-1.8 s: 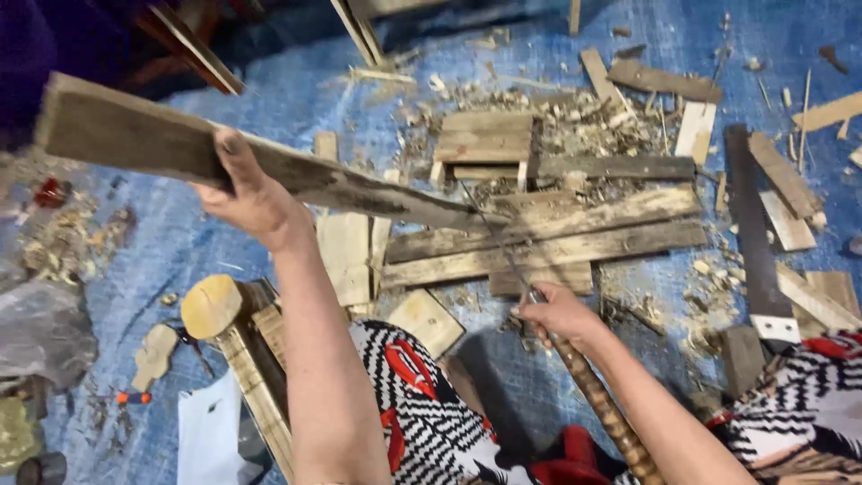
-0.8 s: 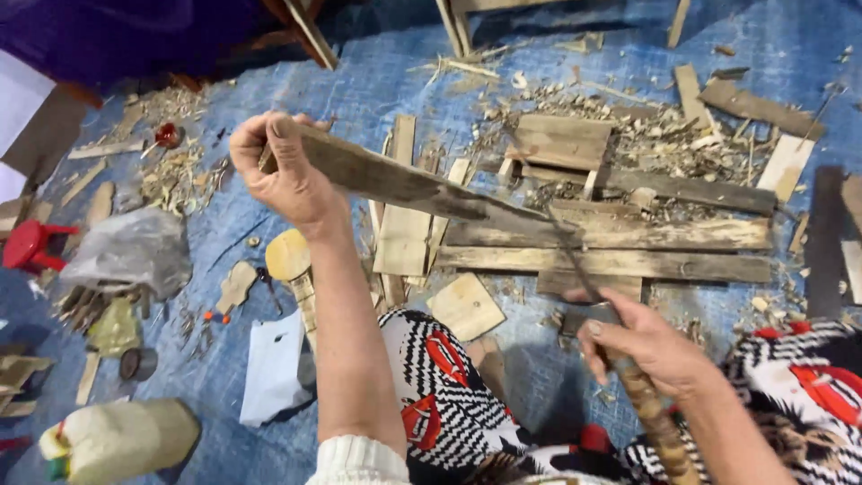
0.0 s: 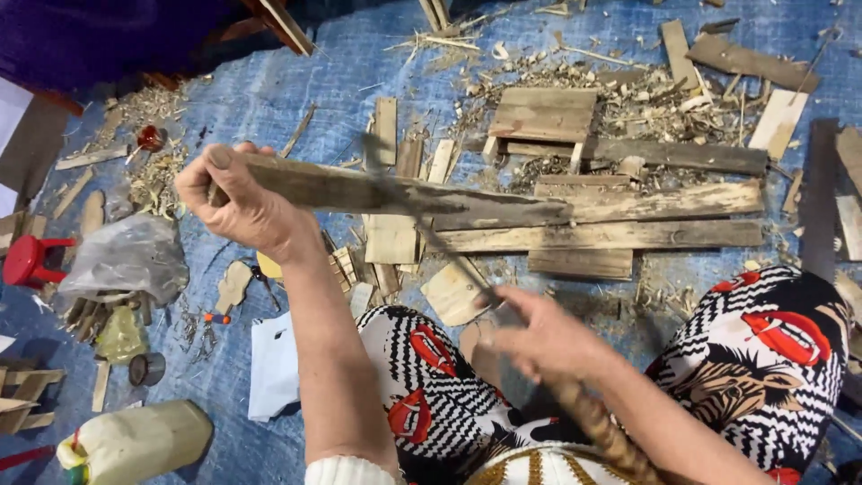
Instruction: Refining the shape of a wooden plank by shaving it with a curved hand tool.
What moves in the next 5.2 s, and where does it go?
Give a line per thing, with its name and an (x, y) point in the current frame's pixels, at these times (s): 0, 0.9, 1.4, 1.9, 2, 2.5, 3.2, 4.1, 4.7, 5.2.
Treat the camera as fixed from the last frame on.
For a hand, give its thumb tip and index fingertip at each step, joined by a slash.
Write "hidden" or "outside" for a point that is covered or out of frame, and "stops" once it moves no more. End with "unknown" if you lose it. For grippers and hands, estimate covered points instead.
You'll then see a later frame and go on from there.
curved billhook with wooden handle: (501, 310) (543, 286) (510, 296) (508, 296) (513, 294) (515, 283) (535, 288) (528, 290) (517, 303) (522, 299)
left hand: (207, 146)/(212, 156) (216, 154)/(194, 142) (204, 162)/(198, 150) (210, 156)/(194, 142) (212, 154)/(196, 140) (205, 146)/(194, 140) (217, 151)/(198, 137) (199, 144)/(191, 141) stops
right hand: (490, 334)/(491, 296) (528, 300)/(539, 272) (489, 324)/(496, 292) (492, 317)/(488, 295) (491, 313)/(487, 293) (496, 313)/(504, 283) (514, 305)/(511, 288) (511, 312)/(518, 288) (499, 319)/(501, 299) (504, 310)/(500, 294)

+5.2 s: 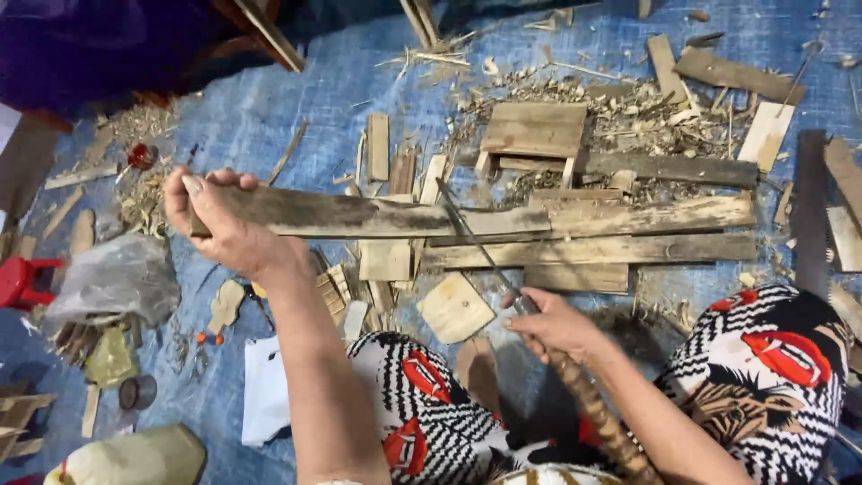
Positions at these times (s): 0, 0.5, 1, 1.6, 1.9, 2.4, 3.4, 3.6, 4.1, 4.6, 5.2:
long weathered wooden plank: (369, 217) (365, 209) (365, 207) (360, 197) (354, 189) (354, 197) (363, 210) (367, 204) (371, 202) (350, 230) (331, 238)
curved billhook with wooden handle: (523, 304) (522, 306) (542, 291) (543, 288) (536, 286) (548, 283) (540, 289) (533, 291) (496, 304) (490, 326) (576, 298)
left hand: (193, 175)/(174, 166) (189, 164)/(166, 155) (184, 159)/(169, 149) (186, 151)/(167, 143) (179, 152)/(157, 143) (179, 153)/(166, 147) (183, 157)/(174, 149) (180, 151)/(173, 143) (180, 156)/(181, 142) (190, 188)/(183, 173) (209, 205)/(201, 177)
right hand: (504, 317)/(500, 299) (504, 320)/(498, 295) (522, 304)/(518, 288) (528, 306)/(522, 292) (524, 309)/(519, 295) (525, 303)/(527, 289) (524, 301)/(527, 289) (518, 304)/(521, 289) (481, 332)/(489, 295) (485, 351)/(479, 321) (567, 306)/(564, 295)

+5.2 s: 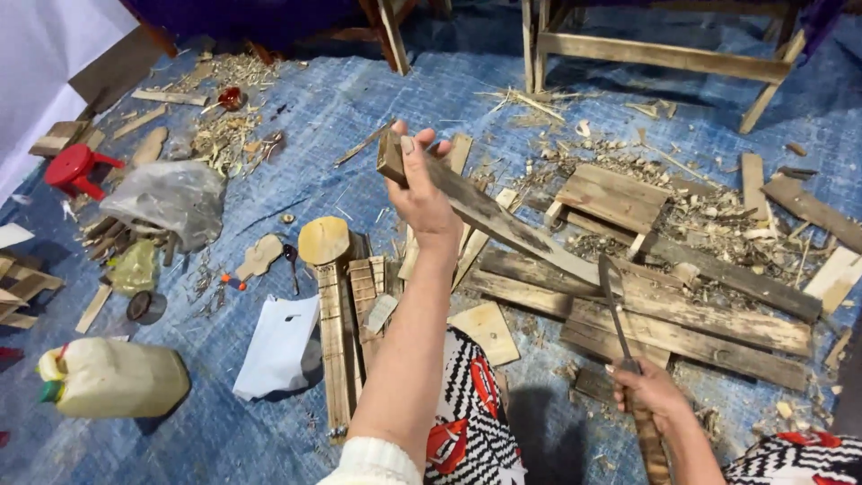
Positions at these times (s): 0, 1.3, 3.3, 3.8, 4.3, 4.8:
long weathered wooden plank: (485, 216) (485, 196) hidden (347, 250) (445, 231) (481, 237)
curved billhook with wooden handle: (629, 366) (598, 323) (682, 354) stops
right hand: (614, 372)/(611, 362) (576, 337)/(579, 335) (814, 365)/(817, 352) unknown

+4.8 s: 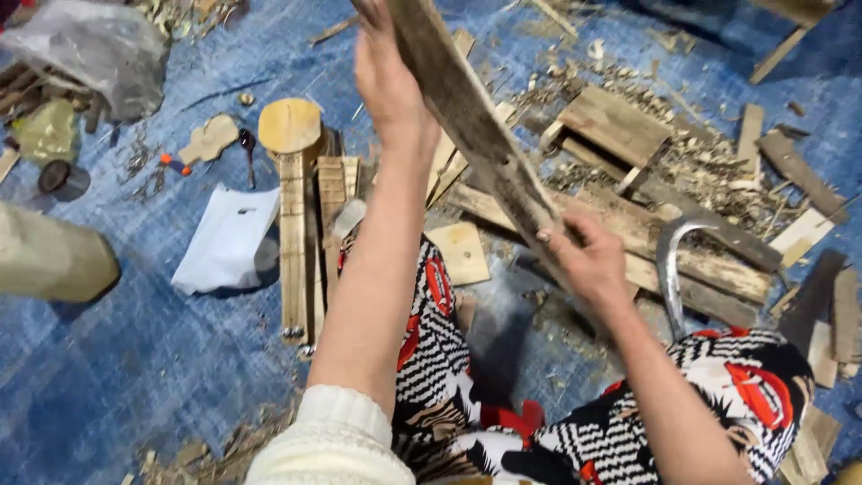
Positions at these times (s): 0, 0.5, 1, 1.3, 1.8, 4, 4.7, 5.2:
long weathered wooden plank: (488, 141) (521, 159) (554, 149) (556, 170) (572, 190) (534, 68) (506, 70) (527, 51)
curved billhook with wooden handle: (677, 327) (677, 327) (677, 327) (677, 327) (677, 327) hidden (592, 290) (597, 290)
left hand: (381, 10)/(403, 2) (441, 46)/(499, 55) (451, 53)/(521, 36) (476, 44)/(538, 38) (547, 68)/(555, 63) (552, 31)/(544, 10) (510, 31)/(505, 5) (545, 25)/(543, 12)
right hand: (541, 235)/(555, 217) (558, 256)/(569, 222) (577, 260)/(622, 235) (557, 274)/(589, 243) (559, 278)/(569, 288) (793, 468)/(819, 434) (561, 338)/(569, 338) (561, 341)/(577, 343)

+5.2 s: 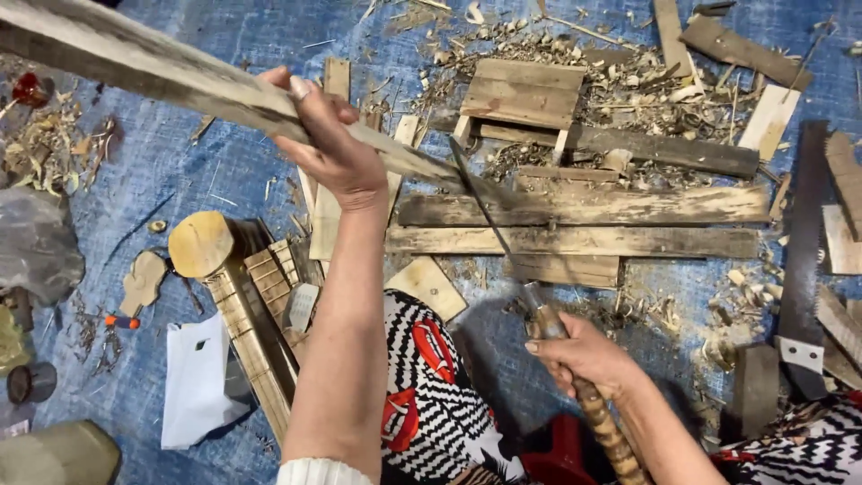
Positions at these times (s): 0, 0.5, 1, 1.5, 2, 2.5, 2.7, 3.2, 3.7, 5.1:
long weathered wooden plank: (303, 119) (347, 98) (343, 96) (350, 97) (344, 96) (339, 100) (338, 94) (333, 106) (333, 92) (324, 112)
curved billhook with wooden handle: (535, 295) (549, 297) (554, 292) (552, 292) (545, 300) (549, 294) stops
left hand: (301, 85)/(296, 69) (360, 61)/(352, 45) (351, 59)/(345, 49) (360, 64)/(356, 49) (349, 63)/(338, 47) (350, 65)/(341, 54) (342, 63)/(337, 51) (349, 78)/(333, 60) (344, 67)/(325, 51) (345, 83)/(323, 60)
right hand: (532, 346)/(550, 341) (545, 349)/(558, 345) (553, 348)/(558, 339) (546, 349)/(557, 342) (542, 351)/(555, 346) (544, 346)/(553, 338) (549, 352)/(558, 343) (542, 351)/(553, 342) (543, 351)/(554, 344) (548, 347)/(554, 334)

